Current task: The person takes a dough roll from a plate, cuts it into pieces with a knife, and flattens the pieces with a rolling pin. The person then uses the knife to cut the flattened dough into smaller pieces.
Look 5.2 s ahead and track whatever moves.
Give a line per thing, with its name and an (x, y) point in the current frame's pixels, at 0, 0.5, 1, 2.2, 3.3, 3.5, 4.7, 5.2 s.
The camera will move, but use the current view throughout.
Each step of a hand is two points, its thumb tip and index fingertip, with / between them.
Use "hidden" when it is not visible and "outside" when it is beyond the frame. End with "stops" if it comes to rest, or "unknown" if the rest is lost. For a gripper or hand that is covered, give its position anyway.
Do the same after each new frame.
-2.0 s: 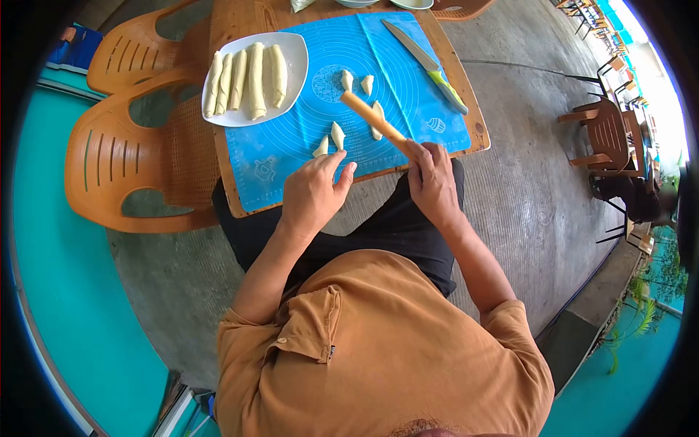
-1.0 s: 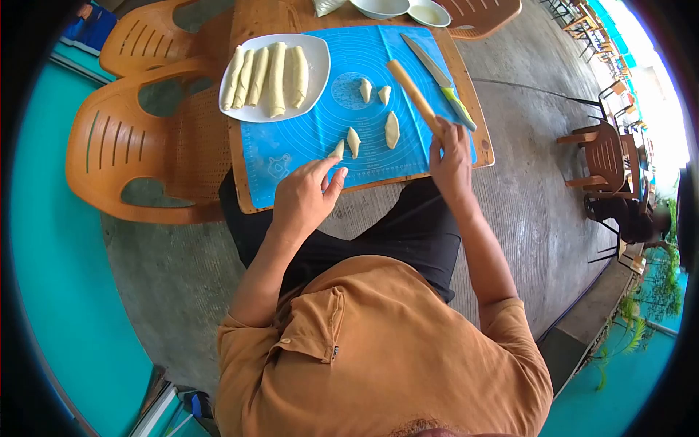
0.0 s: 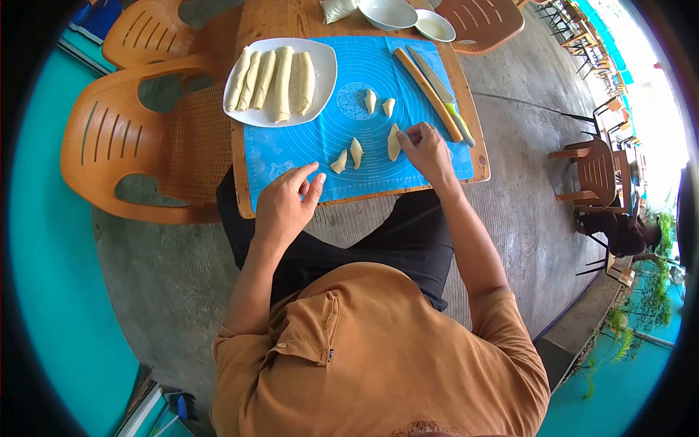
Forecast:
flat diamond-shaped dough piece: (393, 143) (392, 143) (393, 143) (371, 97) (321, 61) stops
left hand: (323, 175)/(314, 165) (322, 176)/(311, 166) (317, 176)/(307, 166) (311, 183)/(303, 169) (276, 183)/(270, 168) (288, 181)/(281, 170) (350, 166)/(335, 159) (345, 160)/(332, 159)
right hand: (398, 132)/(411, 132) (391, 133)/(404, 132) (392, 131)/(400, 127) (374, 80)/(375, 71) (339, 55)/(338, 46) (372, 97)/(372, 91) (378, 169)/(386, 153) (392, 159)/(398, 147)

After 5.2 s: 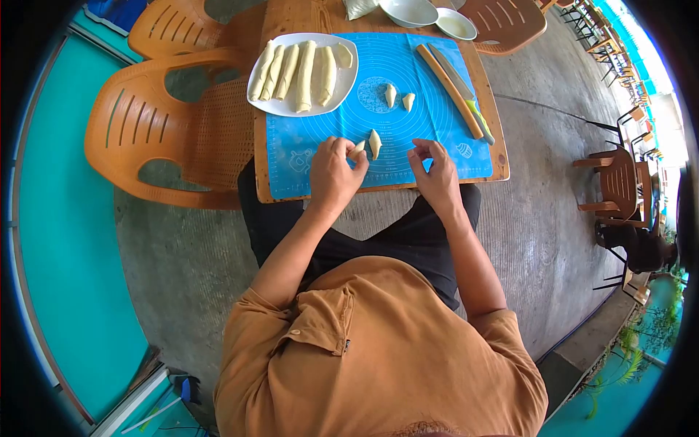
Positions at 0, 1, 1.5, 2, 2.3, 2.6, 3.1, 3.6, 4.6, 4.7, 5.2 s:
wooden rolling pin: (451, 90) (453, 88) (423, 136) (402, 147) (402, 146) (401, 142) (400, 141) (400, 130) (395, 129) (395, 128) (399, 133)
small triangular dough piece: (358, 149) (323, 141) stops
left hand: (363, 151)/(350, 149) (324, 141)/(313, 140) (339, 158)/(332, 138) (360, 167)/(358, 142) (362, 166)/(357, 140) (362, 163)/(356, 136) (361, 154)/(358, 132) (356, 141)/(359, 126) (355, 136)/(356, 124) (354, 133)/(356, 121) (357, 143)/(358, 129)
right hand: (409, 151)/(415, 140) (452, 96)/(461, 90) (441, 142)/(436, 124) (425, 152)/(418, 134) (425, 150)/(418, 131) (424, 144)/(417, 124) (415, 146)/(410, 128) (415, 133)/(409, 118) (411, 133)/(405, 118) (412, 131)/(406, 116) (415, 138)/(410, 122)

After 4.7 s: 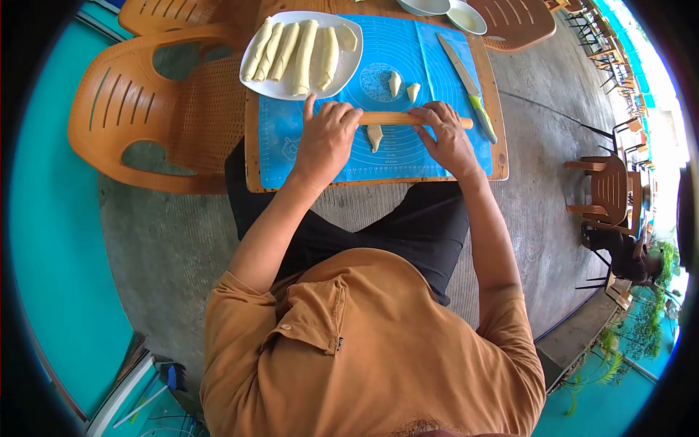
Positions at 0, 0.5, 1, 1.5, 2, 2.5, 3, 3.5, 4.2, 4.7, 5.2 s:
wooden rolling pin: (400, 119) (404, 126) (401, 135) (402, 140) (402, 147) (405, 134) (404, 129) (402, 125) (402, 116) (402, 116) (404, 127)
left hand: (355, 122)/(358, 109) (358, 132)/(360, 118) (355, 143)/(359, 129) (356, 148)/(361, 134) (358, 153)/(362, 138) (358, 140)/(363, 127) (355, 135)/(362, 123) (352, 129)/(359, 116) (352, 118)/(361, 106) (350, 119)/(360, 106) (352, 131)/(363, 117)
right hand: (416, 124)/(412, 108) (420, 131)/(416, 115) (418, 140)/(414, 124) (419, 144)/(413, 128) (421, 152)/(416, 137) (420, 139)/(416, 123) (420, 136)/(414, 120) (418, 129)/(412, 113) (416, 122)/(411, 106) (417, 121)/(411, 105) (418, 132)/(413, 116)

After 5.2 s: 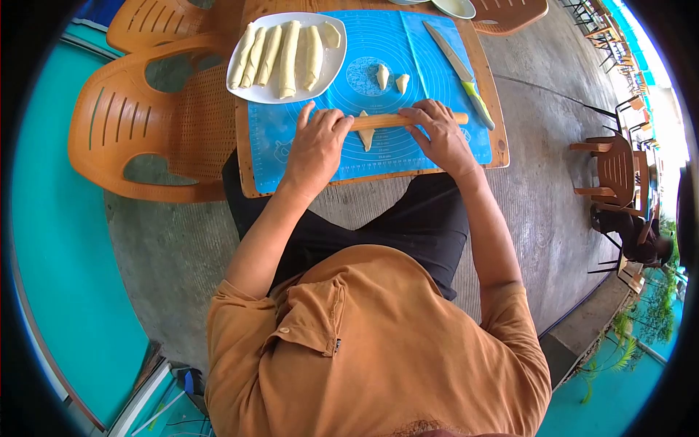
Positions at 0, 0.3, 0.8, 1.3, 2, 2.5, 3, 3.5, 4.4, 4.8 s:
wooden rolling pin: (393, 120) (395, 127) (395, 136) (394, 133) (395, 139) (396, 126) (395, 122) (393, 111) (397, 129) (399, 137)
left hand: (341, 129)/(350, 113) (342, 137)/(351, 123) (344, 143)/(351, 130) (342, 139)/(351, 126) (344, 147)/(351, 134) (339, 134)/(353, 120) (338, 127)/(353, 111) (338, 117)/(351, 103) (344, 134)/(354, 120) (345, 144)/(354, 130)
right hand: (409, 124)/(402, 108) (411, 132)/(404, 116) (411, 140)/(404, 124) (411, 139)/(404, 122) (412, 143)/(404, 127) (412, 132)/(406, 115) (412, 124)/(404, 110) (409, 115)/(402, 100) (413, 132)/(407, 117) (414, 142)/(408, 125)

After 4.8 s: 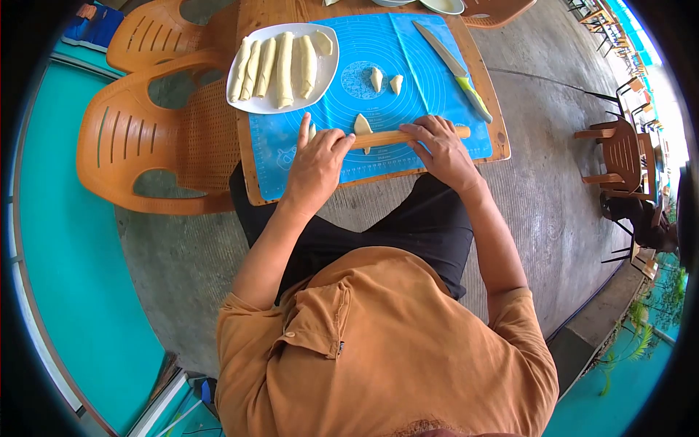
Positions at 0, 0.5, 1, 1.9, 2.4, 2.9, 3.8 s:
wooden rolling pin: (395, 137) (418, 128) (447, 96) stops
diamond-shaped dough piece: (364, 131) (364, 131) (364, 131) (355, 131) (358, 134) (358, 135) (348, 93)
left hand: (343, 147)/(351, 133) (347, 151)/(349, 134) (350, 184)/(348, 173) (333, 182)/(333, 175) (334, 187)/(333, 180) (334, 192)/(333, 186) (313, 192)/(315, 186)
right hand: (411, 141)/(404, 124) (430, 136)/(427, 120) (446, 102)/(456, 91) (355, 130)/(374, 124) (356, 129)/(375, 122) (353, 128)/(370, 116) (345, 80)/(354, 77)

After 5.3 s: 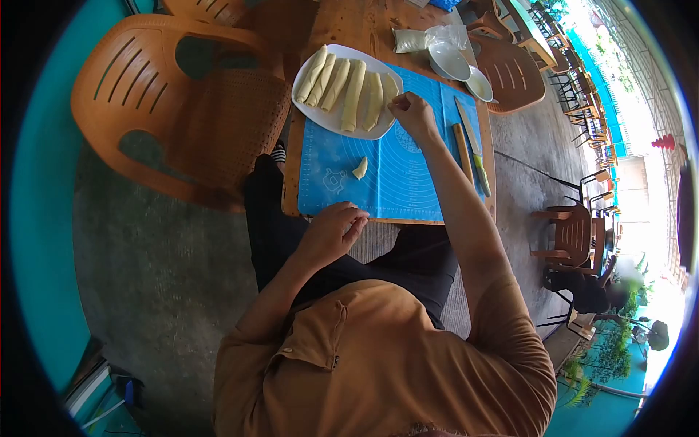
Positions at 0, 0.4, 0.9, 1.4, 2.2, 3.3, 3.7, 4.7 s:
small triangular dough piece: (360, 168) (360, 168) (360, 168) (363, 166) (415, 179) (416, 180) (415, 182) (424, 180)
left hand: (365, 219)/(364, 215) (365, 219)/(366, 214) (367, 179)/(358, 161) (370, 169)/(361, 166) (421, 183)/(415, 176) (415, 190)/(412, 180) (416, 186)/(414, 180) (422, 172)/(421, 169)
right hand: (389, 102)/(395, 100) (393, 104)/(396, 99) (447, 154)/(451, 148) (472, 185)/(480, 176) (479, 171)/(486, 164) (446, 193)/(452, 180) (423, 189)/(421, 171) (428, 186)/(431, 177)

